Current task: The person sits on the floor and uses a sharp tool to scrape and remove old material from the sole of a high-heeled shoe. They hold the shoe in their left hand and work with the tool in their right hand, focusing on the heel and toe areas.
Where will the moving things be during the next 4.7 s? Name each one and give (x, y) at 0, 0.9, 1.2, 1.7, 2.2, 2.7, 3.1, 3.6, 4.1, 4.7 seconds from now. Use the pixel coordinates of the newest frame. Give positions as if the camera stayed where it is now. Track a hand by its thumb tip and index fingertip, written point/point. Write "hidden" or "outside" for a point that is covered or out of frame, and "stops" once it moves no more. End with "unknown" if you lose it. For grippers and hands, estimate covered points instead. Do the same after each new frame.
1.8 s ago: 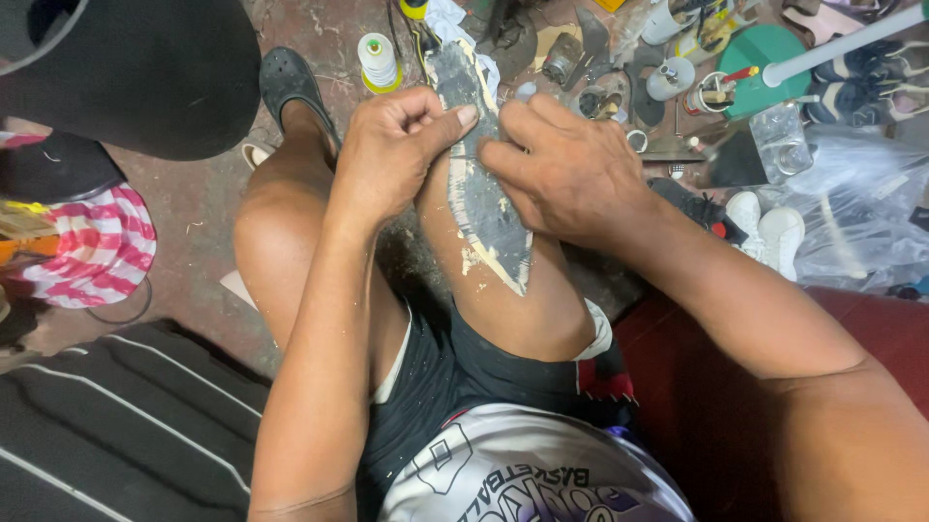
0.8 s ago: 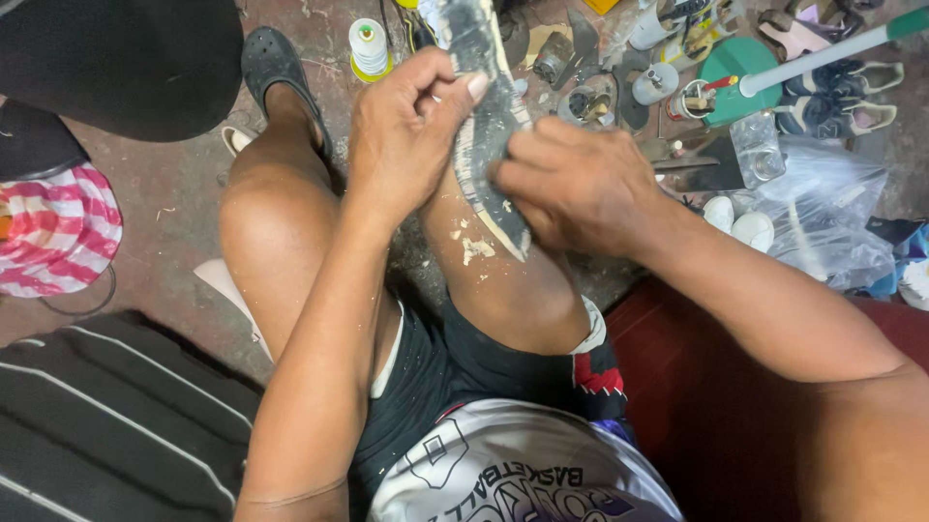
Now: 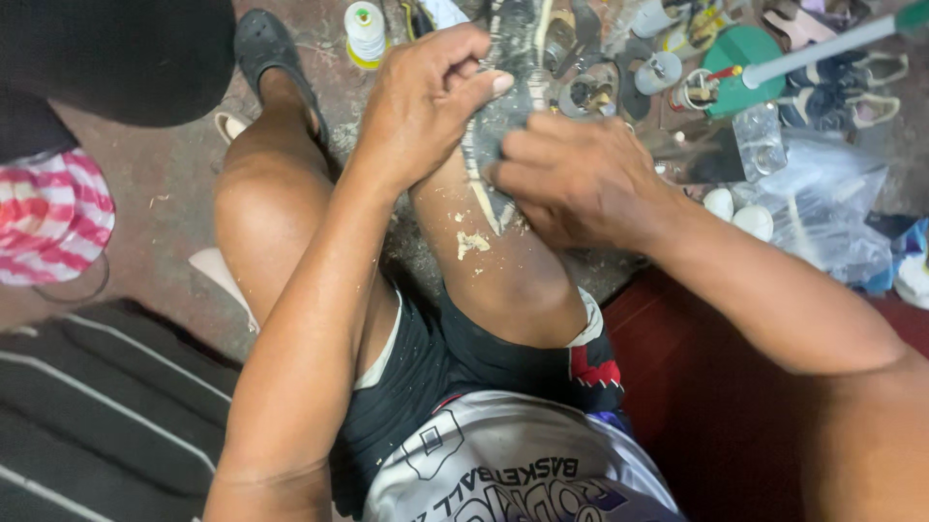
gray pointed shoe sole with beige edging: (511, 84) (514, 78) (514, 78) (513, 84) (502, 76) (481, 64) (449, 195) (455, 208) stops
thin metal knife: (581, 177) (576, 177) (578, 190) (580, 184) (584, 186) (567, 240) (548, 159) (549, 159) (545, 172) (556, 199)
left hand: (504, 82)/(484, 63) (501, 117)/(491, 94) (499, 115)/(490, 94) (499, 121)/(487, 96) (493, 120)/(483, 96) (471, 104)/(468, 87) (434, 194)/(430, 190) (444, 211)/(441, 203) (447, 169)/(435, 198) (440, 167)/(430, 197)
right hand: (519, 174)/(502, 168) (534, 203)/(497, 183) (530, 208)/(496, 189) (528, 215)/(494, 194) (532, 208)/(499, 187) (524, 252)/(494, 228) (526, 160)/(522, 138) (516, 166)/(507, 146) (502, 173)/(500, 168) (507, 199)/(501, 193)

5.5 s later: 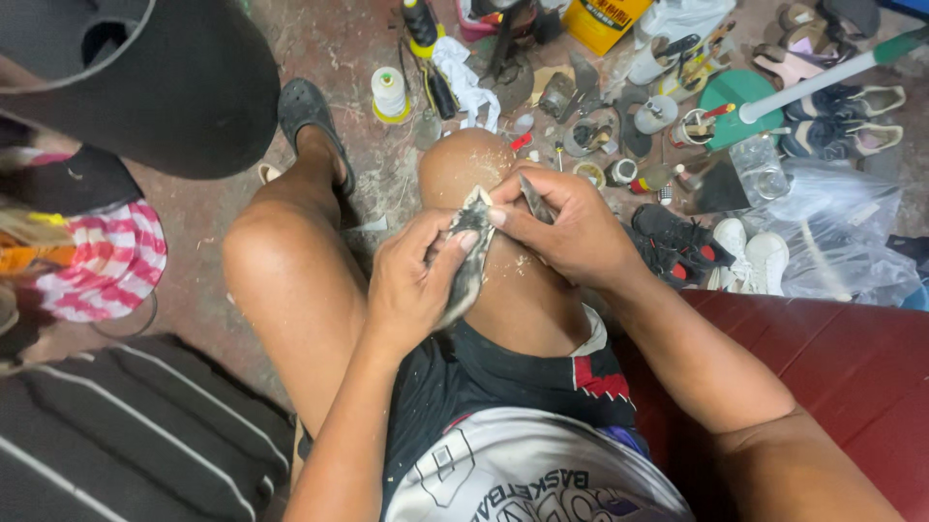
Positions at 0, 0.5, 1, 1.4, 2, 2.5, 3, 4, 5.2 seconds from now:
gray pointed shoe sole with beige edging: (469, 254) (520, 203) (462, 154) (398, 125) (444, 89) (440, 106) (437, 109) (425, 105) (464, 129)
thin metal knife: (536, 202) (563, 201) (595, 200) (624, 199) (554, 170) (540, 166) (558, 187) (563, 195) (554, 163)
left hand: (468, 238)/(466, 224) (490, 219)/(467, 203) (484, 196)/(496, 177) (452, 189)/(436, 150) (457, 151)/(458, 137) (457, 163)/(436, 171) (449, 164)/(431, 186) (443, 151)/(425, 173) (456, 139)/(434, 153)
right hand: (493, 213)/(493, 211) (586, 171)/(586, 174) (556, 207)/(562, 210) (647, 166)/(581, 162) (544, 173)/(544, 150) (517, 164)/(526, 162) (519, 198)/(530, 187) (530, 232)/(512, 207) (495, 197)/(500, 184)

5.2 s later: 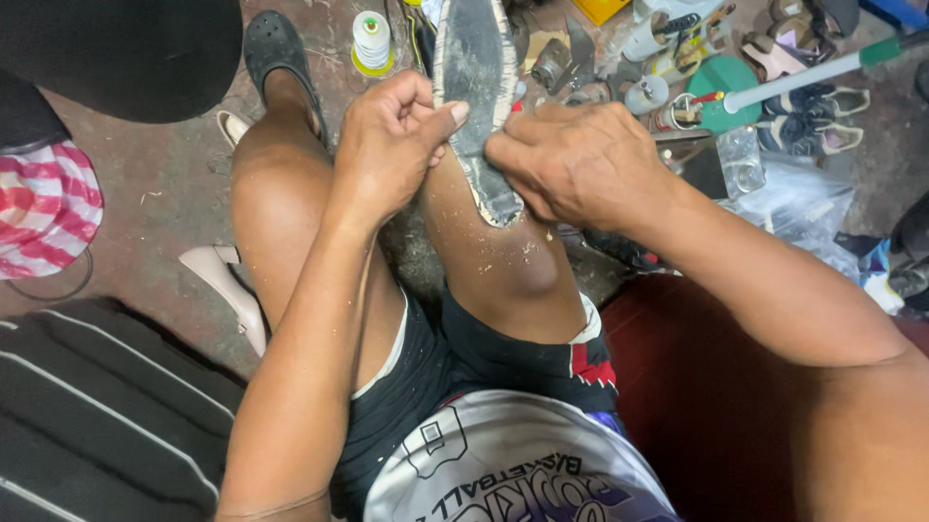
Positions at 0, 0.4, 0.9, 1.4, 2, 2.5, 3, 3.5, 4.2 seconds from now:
gray pointed shoe sole with beige edging: (478, 99) (482, 104) (485, 91) (484, 97) (480, 74) (485, 72) (494, 70) (479, 71) (473, 73)
thin metal knife: (581, 145) (579, 156) (585, 170) (578, 162) (584, 149) (597, 138) (587, 151) (581, 185) (588, 180)
left hand: (467, 109)/(441, 123) (468, 109)/(448, 123) (467, 105)/(437, 117) (465, 105)/(443, 119) (490, 116)/(470, 53) (486, 120)/(464, 55) (495, 141)/(456, 11) (486, 133)/outside (483, 136)/(438, 8)
right hand: (511, 177)/(519, 163) (516, 194)/(519, 175) (532, 198)/(516, 178) (540, 196)/(522, 177) (525, 178)/(525, 157) (526, 185)/(531, 168) (522, 178)/(527, 164) (528, 207)/(526, 186) (515, 190)/(532, 180)

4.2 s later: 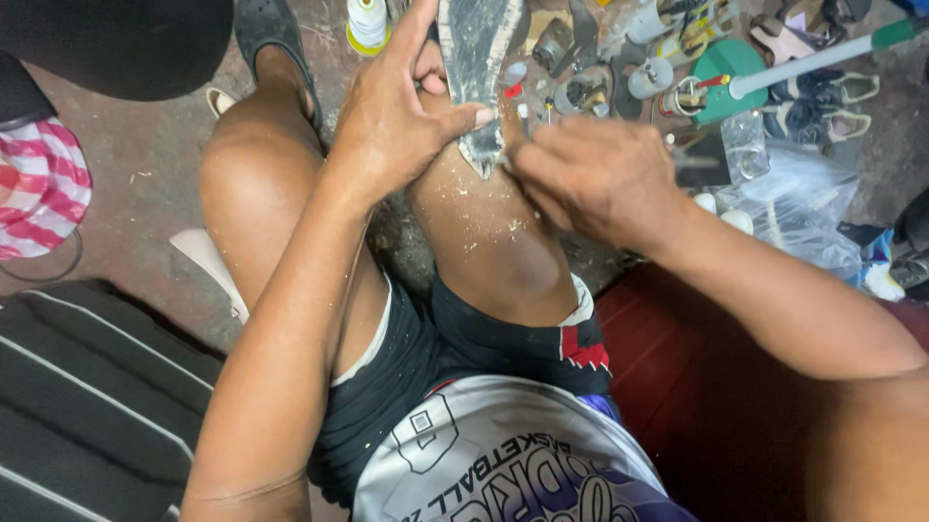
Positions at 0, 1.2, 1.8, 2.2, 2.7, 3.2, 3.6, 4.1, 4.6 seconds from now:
gray pointed shoe sole with beige edging: (475, 52) (473, 56) (431, 78) (469, 143) (460, 148) (462, 213) (455, 223) (446, 232) (492, 168)
thin metal knife: (592, 165) (581, 158) (579, 136) (584, 181) (587, 183) (558, 158) (567, 172) (575, 155) hidden
left hand: (484, 119)/outside (482, 115)/(445, 41) (442, 153)/(440, 137) (447, 192)/(444, 214) (444, 191)/(441, 214) (437, 247)/(423, 265) (444, 211)/(443, 215) (436, 222)/(438, 222) (466, 198)/(451, 195)
right hand: (516, 175)/(534, 164) (533, 195)/(525, 168) (543, 136)/(553, 135) (518, 175)/(527, 168) (519, 183)/(530, 178) (537, 172)/(555, 167) (519, 178)/(534, 173) (513, 166)/(530, 161) (553, 127)/(548, 94)

